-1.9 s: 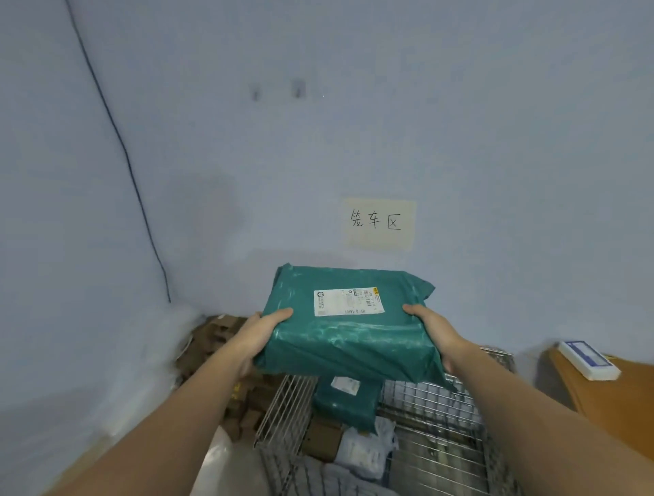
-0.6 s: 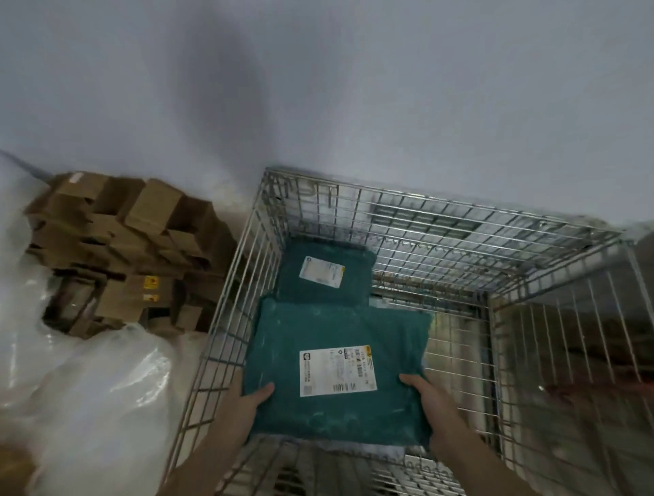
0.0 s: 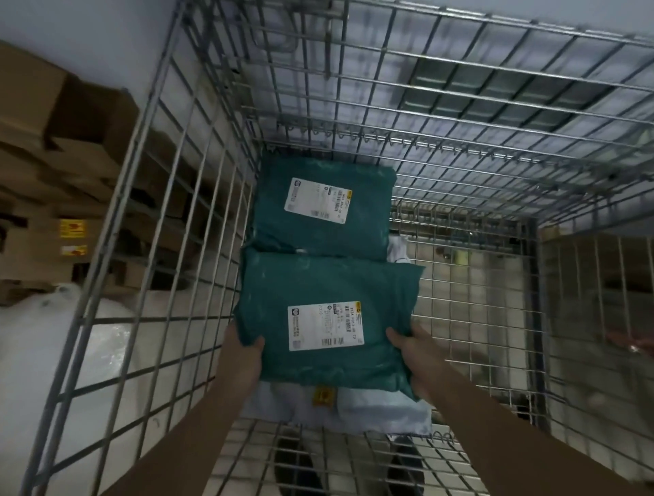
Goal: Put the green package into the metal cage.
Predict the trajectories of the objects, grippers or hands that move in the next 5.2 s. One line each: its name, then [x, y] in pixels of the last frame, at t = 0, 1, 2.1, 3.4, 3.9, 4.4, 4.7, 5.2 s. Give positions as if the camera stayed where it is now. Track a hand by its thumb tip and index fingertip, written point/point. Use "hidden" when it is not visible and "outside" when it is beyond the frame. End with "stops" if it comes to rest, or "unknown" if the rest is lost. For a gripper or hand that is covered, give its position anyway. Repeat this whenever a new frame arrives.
right hand: [383, 332]/[385, 319] [405, 328]/[434, 306] unknown

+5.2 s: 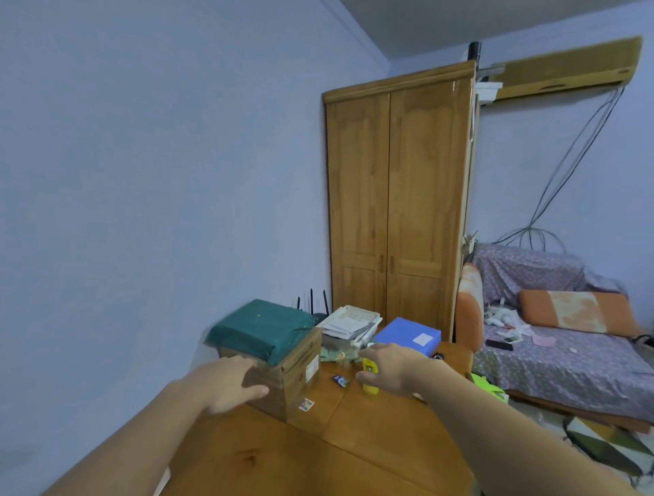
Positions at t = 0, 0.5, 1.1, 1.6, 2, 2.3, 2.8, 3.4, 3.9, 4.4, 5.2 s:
green package with small yellow mark: [262, 328] [262, 328] [262, 328] [267, 331] [266, 329] [268, 310] [318, 279] [373, 312] [315, 320] [239, 368] outside
left hand: [270, 385]/[260, 357] [271, 366]/[256, 348] [252, 334]/[237, 343] [239, 312]/[221, 324] [249, 311]/[235, 324] [247, 292]/[231, 301] [282, 265]/[283, 278] [327, 292]/[329, 310] [259, 301]/[266, 321] [162, 357]/[168, 383] unknown
right hand: [355, 372]/[360, 351] [349, 345]/[352, 332] [299, 328]/[304, 323] [287, 316]/[299, 332] [284, 310]/[294, 330] [287, 296]/[296, 309] [349, 263]/[357, 270] [410, 287]/[418, 299] [359, 290]/[367, 302] [287, 330]/[296, 340] outside

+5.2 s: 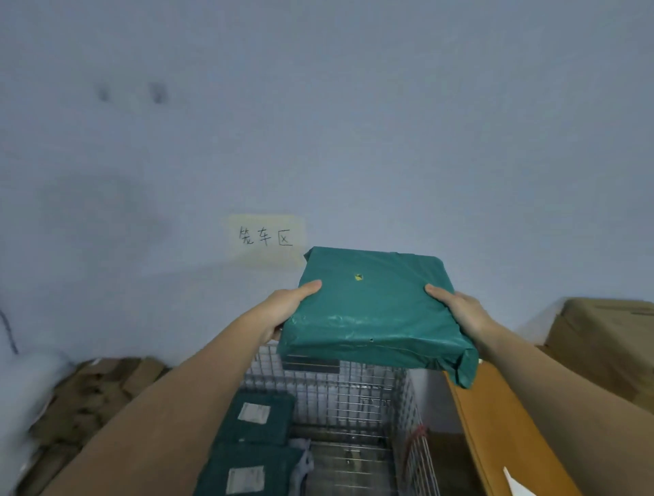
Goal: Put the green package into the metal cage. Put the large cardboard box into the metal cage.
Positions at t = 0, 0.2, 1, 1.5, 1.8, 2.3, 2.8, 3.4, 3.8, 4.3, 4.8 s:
green package with small yellow mark: [376, 309] [299, 313] [236, 377] [238, 430] [236, 472] outside outside hidden hidden hidden hidden
left hand: [324, 284]/[319, 304] [244, 293]/[244, 314] [197, 365]/[189, 382] [214, 420]/[203, 428] [216, 463]/[205, 482] outside outside [239, 337]/[234, 329] [245, 226]/[243, 213] [256, 215]/[257, 201] [331, 251]/[341, 229]
right hand: [426, 286]/[427, 297] [343, 289]/[349, 303] [270, 360]/[278, 366] [263, 419]/[276, 428] [257, 454]/[269, 472] outside outside/[272, 494] [278, 329]/[291, 321] [297, 223]/[312, 211] [300, 222]/[322, 208] [391, 274]/[435, 269]

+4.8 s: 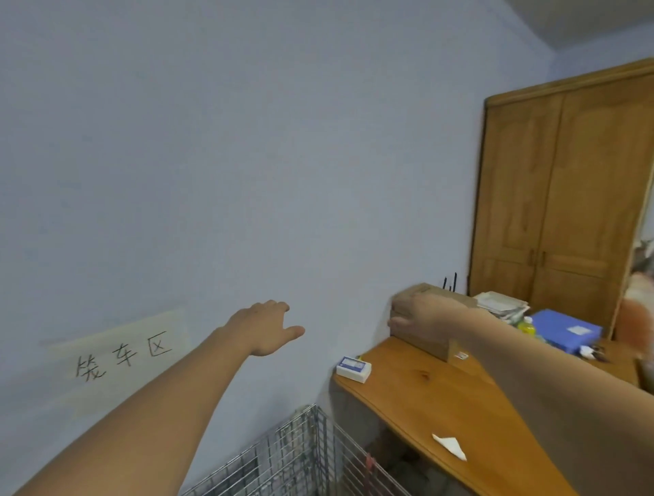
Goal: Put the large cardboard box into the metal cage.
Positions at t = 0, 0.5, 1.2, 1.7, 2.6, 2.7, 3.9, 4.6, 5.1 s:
left hand: [303, 326]/[287, 303] [455, 334]/[429, 311] [485, 315]/[470, 304] [478, 312]/[463, 304] [455, 314]/[443, 315] [449, 313]/[437, 316] [439, 306]/[429, 328] stops
right hand: [383, 319]/[391, 304] [550, 328]/[548, 315] [556, 320]/[556, 307] [539, 309]/[536, 301] [484, 305]/[480, 302] [476, 303]/[473, 301] [449, 297]/[457, 305] [450, 297]/[457, 304] [452, 293]/[461, 303]

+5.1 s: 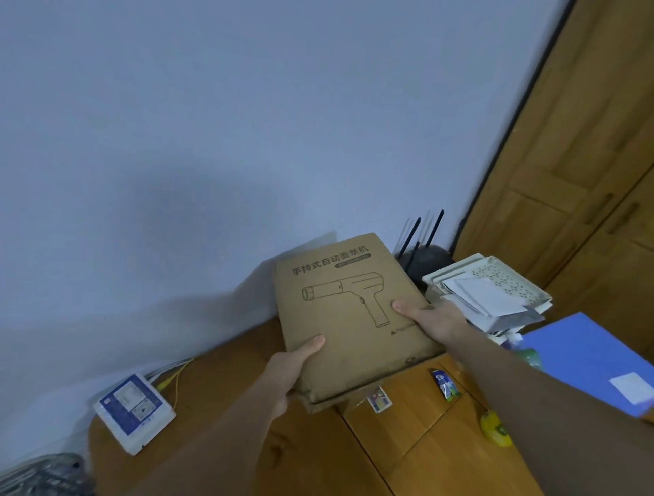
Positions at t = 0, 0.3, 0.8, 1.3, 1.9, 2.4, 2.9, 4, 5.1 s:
flat cardboard box with appliance drawing: [354, 315] [373, 321] [507, 395] hidden hidden hidden hidden hidden outside
right hand: [392, 301]/[411, 317] [427, 319]/[441, 335] outside/[620, 401] unknown

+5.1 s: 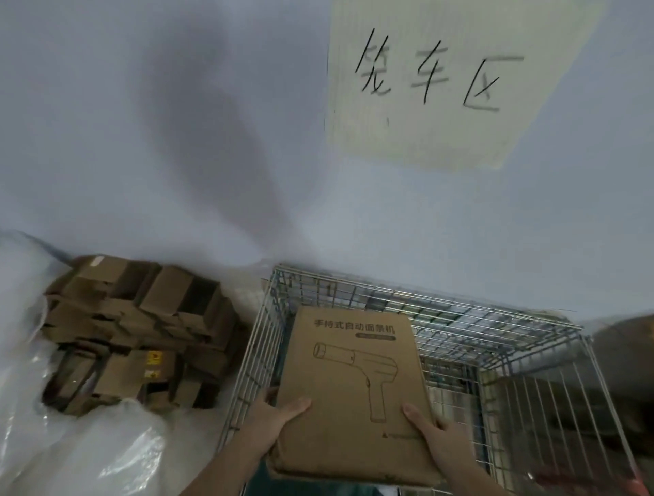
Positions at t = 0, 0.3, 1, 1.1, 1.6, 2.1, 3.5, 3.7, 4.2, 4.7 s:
flat cardboard box with appliance drawing: [354, 391] [338, 387] [324, 375] [324, 376] [321, 379] [323, 377] hidden hidden hidden hidden
left hand: [319, 398]/[285, 390] [309, 385]/[286, 384] [288, 372]/[278, 371] [287, 375]/[277, 372] [285, 388]/[280, 380] [307, 382]/[300, 379] unknown
right hand: [403, 402]/[409, 416] [376, 398]/[378, 405] [353, 385]/[360, 388] [351, 387]/[359, 390] [345, 398]/[357, 395] [359, 384]/[363, 378] unknown

